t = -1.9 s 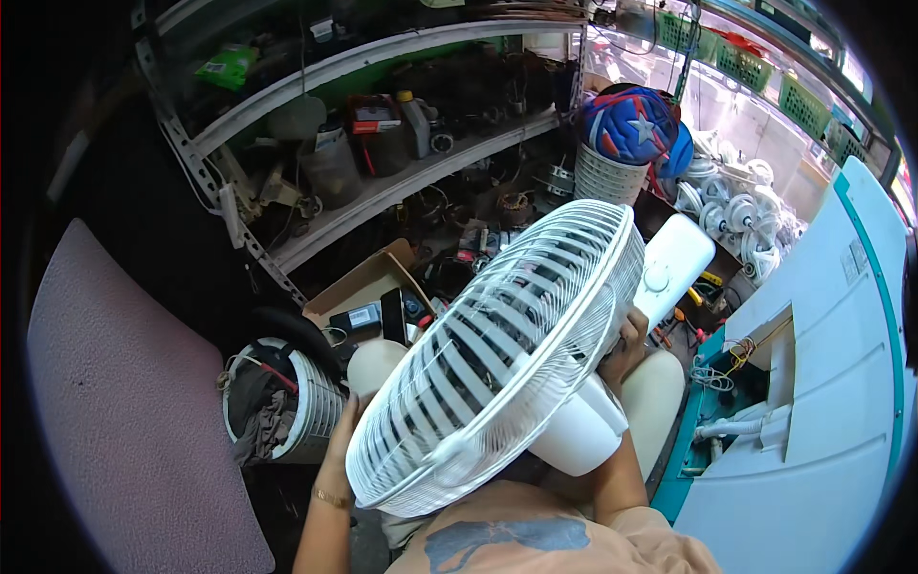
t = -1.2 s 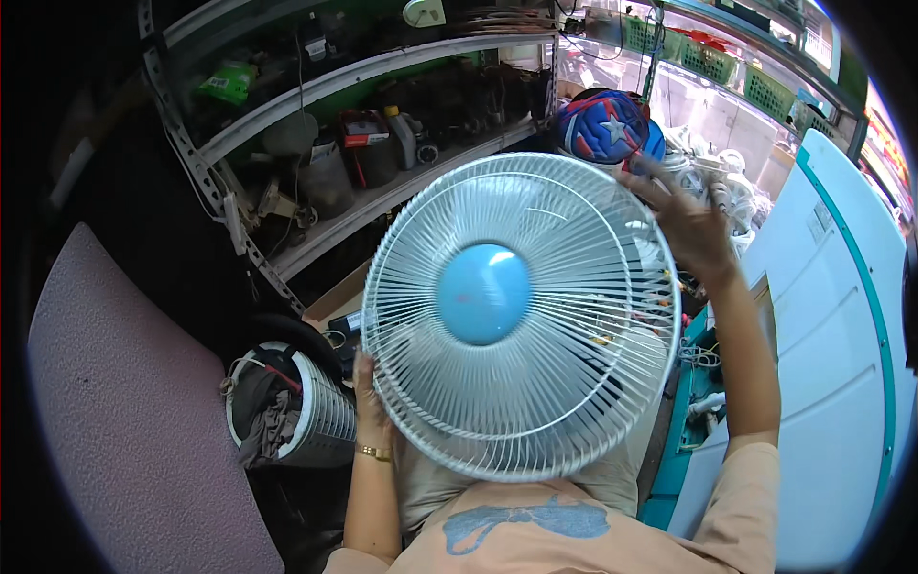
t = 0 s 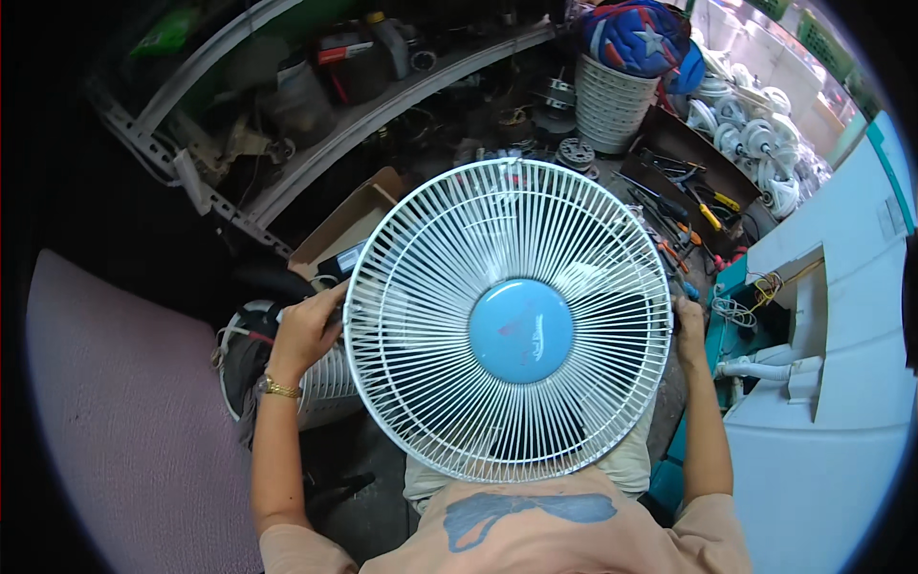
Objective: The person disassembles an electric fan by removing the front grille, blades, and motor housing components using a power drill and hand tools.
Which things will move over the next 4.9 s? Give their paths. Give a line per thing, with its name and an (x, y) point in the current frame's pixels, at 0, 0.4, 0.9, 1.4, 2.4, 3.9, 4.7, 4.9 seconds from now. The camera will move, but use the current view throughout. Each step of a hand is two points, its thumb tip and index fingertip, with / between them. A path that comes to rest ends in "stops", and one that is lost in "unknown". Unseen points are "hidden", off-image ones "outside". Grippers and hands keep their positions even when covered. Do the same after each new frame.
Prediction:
white electric fan with rear grille: (509, 324) (513, 317) (520, 327) (561, 321) (529, 341) (515, 336) (535, 297) (541, 285)
front grille with blue center: (519, 330) (515, 332) (499, 330) (529, 338) (507, 310) (527, 319) (548, 347) (547, 338)
left hand: (341, 323)/(350, 284) (342, 302)/(350, 275) (329, 279)/(326, 249) (672, 314)/(667, 302) (388, 424)/(392, 432) (437, 494)/(453, 474) (356, 273)/(369, 271) (353, 270)/(365, 269)
right hand: (679, 299)/(657, 304) (673, 302)/(658, 302) (665, 308)/(657, 309) (670, 337)/(660, 340) (605, 448)/(602, 453) (727, 355)/(718, 369) (549, 123)/(560, 155) (541, 118)/(566, 152)

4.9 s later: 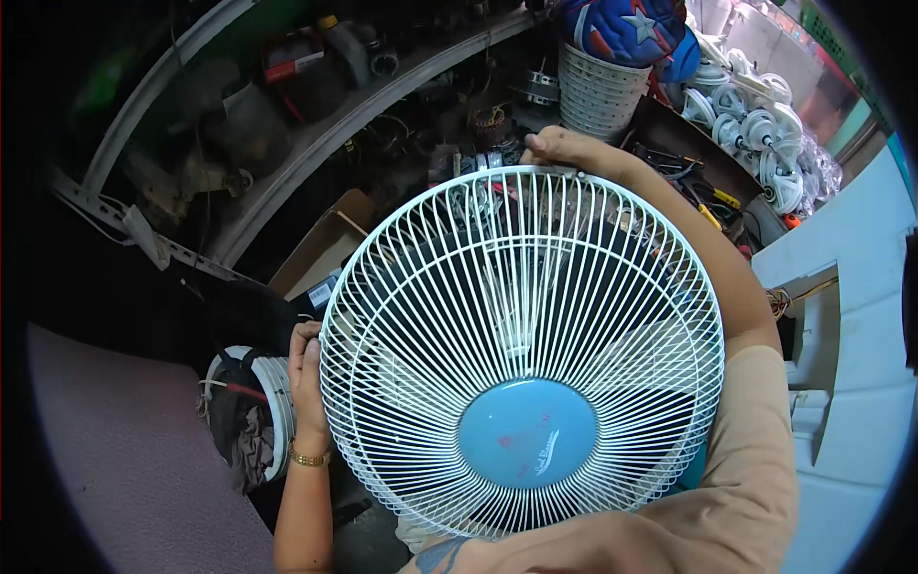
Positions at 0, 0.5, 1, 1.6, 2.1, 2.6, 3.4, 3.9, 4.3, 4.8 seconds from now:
white electric fan with rear grille: (519, 356) (516, 356) (510, 365) (520, 376) (516, 391) (517, 377) (500, 389) (502, 352) (486, 367) (481, 367)
front grille with blue center: (526, 419) (537, 410) (530, 388) (525, 387) (494, 388) (415, 310) (693, 185) (680, 221) (645, 237) (645, 237)
black five-blade propeller: hidden hidden hidden hidden (515, 405) (539, 378) (492, 400) (503, 375) stops
black blade cap: hidden hidden hidden hidden hidden hidden (491, 402) (503, 380) (496, 392) (506, 389)
left hand: (312, 339)/(325, 334) (310, 341)/(324, 325) (318, 338)/(321, 329) (320, 347)/(322, 332) (302, 326)/(324, 297) (203, 312)/(238, 286) (324, 419)/(302, 368) (466, 522)/(450, 486) (460, 477)/(450, 440) (485, 480)/(484, 429)
right hand: (514, 143)/(548, 185) (585, 133)/(583, 153) (488, 553)/(483, 522) outside (683, 436)/(687, 422) (730, 281)/(691, 281) (686, 227)/(687, 209) (686, 289)/(677, 269) (525, 422)/(490, 393) (530, 435)/(584, 409)

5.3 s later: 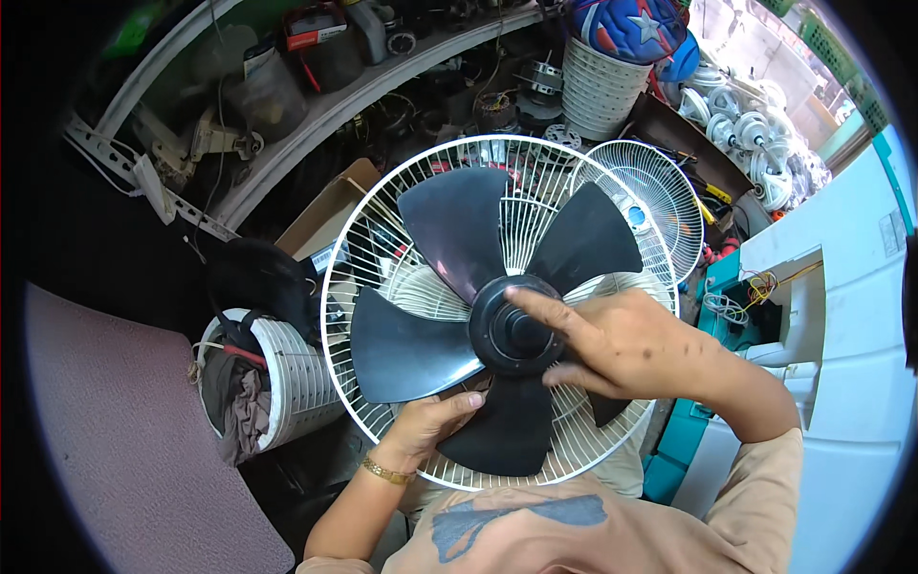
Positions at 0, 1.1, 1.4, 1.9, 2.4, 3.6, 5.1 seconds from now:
white electric fan with rear grille: (499, 316) (511, 313) (515, 313) (516, 315) (526, 324) (512, 314) (514, 318)
black five-blade propeller: (518, 326) (507, 324) (514, 324) (511, 330) (712, 142) (642, 227) (642, 227)
black blade cap: (524, 329) (529, 320) (592, 248) hidden hidden hidden hidden
left hand: (485, 399)/(492, 351) (479, 400)/(488, 352) (483, 401)/(497, 350) (476, 427)/(487, 350) (482, 314)/(504, 251) (505, 354)/(483, 314) (506, 348)/(492, 316)
right hand: (565, 381)/(514, 293) (545, 364)/(510, 345) (616, 252)/(599, 246) (595, 369)/(607, 333) (705, 198)/(708, 197) (525, 329)/(501, 303) (540, 304)/(514, 296)

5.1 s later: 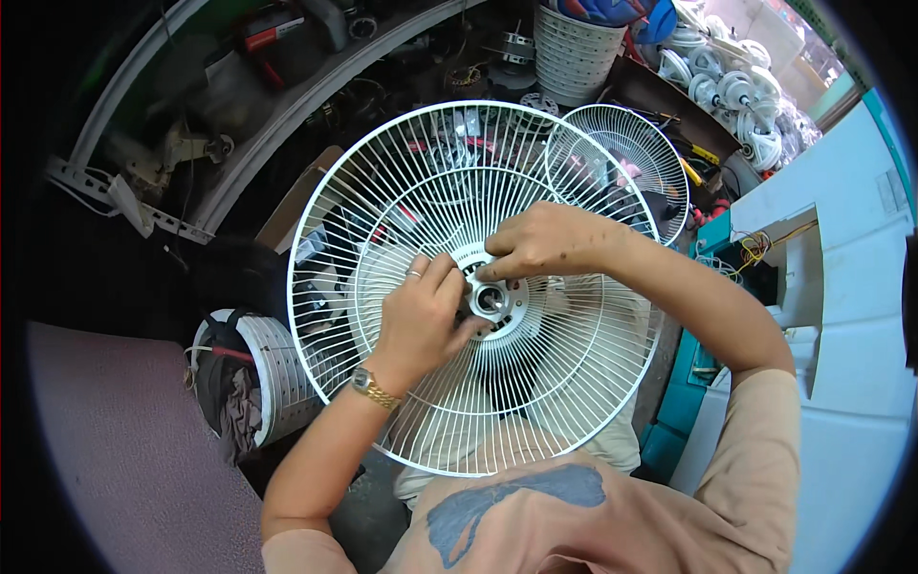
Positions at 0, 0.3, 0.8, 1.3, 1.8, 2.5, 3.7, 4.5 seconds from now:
white electric fan with rear grille: (479, 290) (460, 296) (423, 308) (415, 340) (420, 351) (426, 352) (430, 346) (432, 339)
white grille lock nut: (489, 300) (480, 301) (466, 294) (502, 323) (503, 328) (498, 331) (496, 331) (490, 331)
left hand: (480, 322)/(460, 291) (474, 346)/(457, 306) (300, 312)/(306, 255) (335, 429)/(302, 322) (338, 429)/(303, 327) (336, 411)/(307, 331) (337, 419)/(308, 338) (330, 411)/(311, 342)
right hand: (512, 275)/(483, 268) (487, 272)/(487, 265) (496, 304)/(470, 290) (491, 333)/(530, 300) (500, 338)/(532, 307) (480, 328)/(534, 317) (480, 315)/(527, 319) (509, 342)/(486, 308)

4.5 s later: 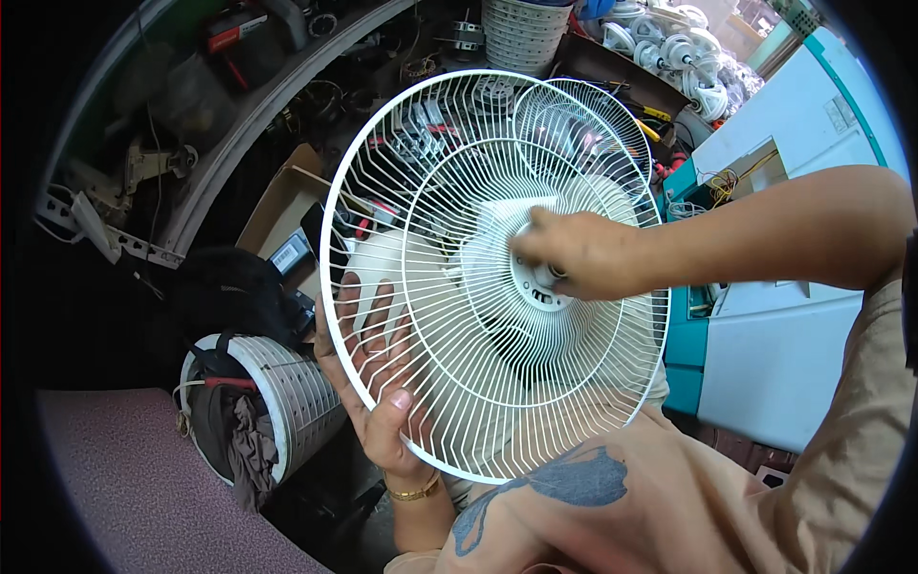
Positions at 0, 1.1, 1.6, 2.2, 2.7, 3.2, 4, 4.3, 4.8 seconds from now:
left hand: (386, 399)/(340, 326) (393, 390)/(331, 318) (403, 397)/(329, 305) (401, 396)/(335, 317) (393, 380)/(333, 307) (395, 391)/(350, 316) (401, 391)/(342, 310) (394, 370)/(326, 293) (396, 383)/(330, 302)
right hand: (553, 286)/(524, 257) (533, 272)/(558, 258) (533, 274)/(561, 257) (532, 276)/(553, 249) (530, 270)/(550, 255) (543, 265)/(556, 261) (532, 272)/(563, 241) (567, 267)/(526, 271) (564, 270)/(521, 263)

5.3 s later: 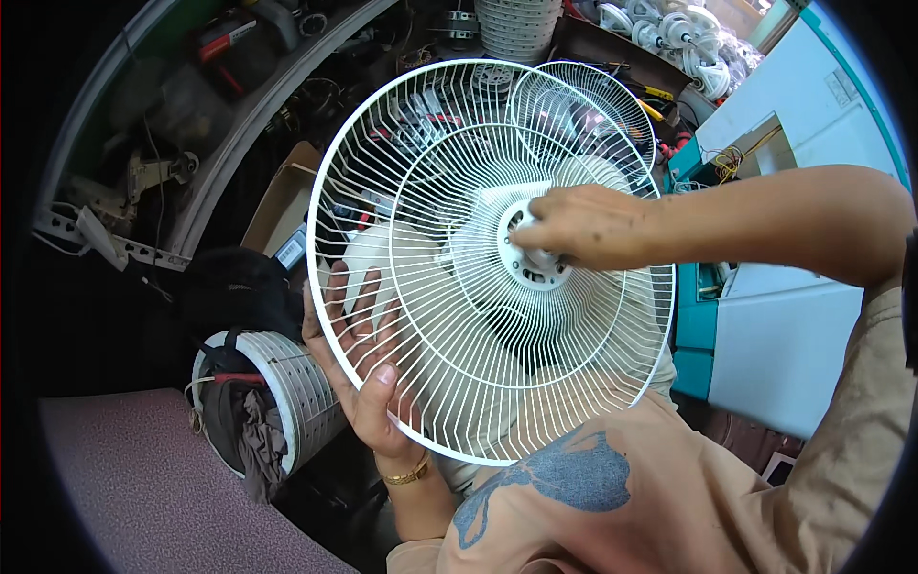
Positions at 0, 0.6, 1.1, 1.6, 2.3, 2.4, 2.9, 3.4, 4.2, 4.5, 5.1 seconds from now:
white electric fan with rear grille: (503, 260) (504, 259) (520, 256) (544, 247) (557, 237) (560, 238) (551, 231) (550, 238) (551, 248) stops
white grille lock nut: (541, 251) (537, 248) (538, 245) (529, 247) (530, 241) (530, 243) (515, 236) (524, 244) (525, 254) stops
left hand: (386, 370)/(313, 289) (386, 367)/(314, 288) (364, 352)/(311, 284) (496, 269)/(552, 221) (519, 269)/(556, 213) (506, 268)/(561, 223) (528, 259)/(513, 227) (506, 268)/(523, 222) (537, 311)/(517, 254) (520, 297)/(563, 236) (532, 301)/(535, 225)
right hand: (546, 260)/(518, 241) (548, 254)/(517, 246) (546, 255)/(512, 248) (645, 204)/(649, 158) (647, 249)/(647, 232) (650, 254)/(651, 237) (640, 266)/(642, 254) (639, 273)/(642, 261) (647, 282)/(651, 270) stops

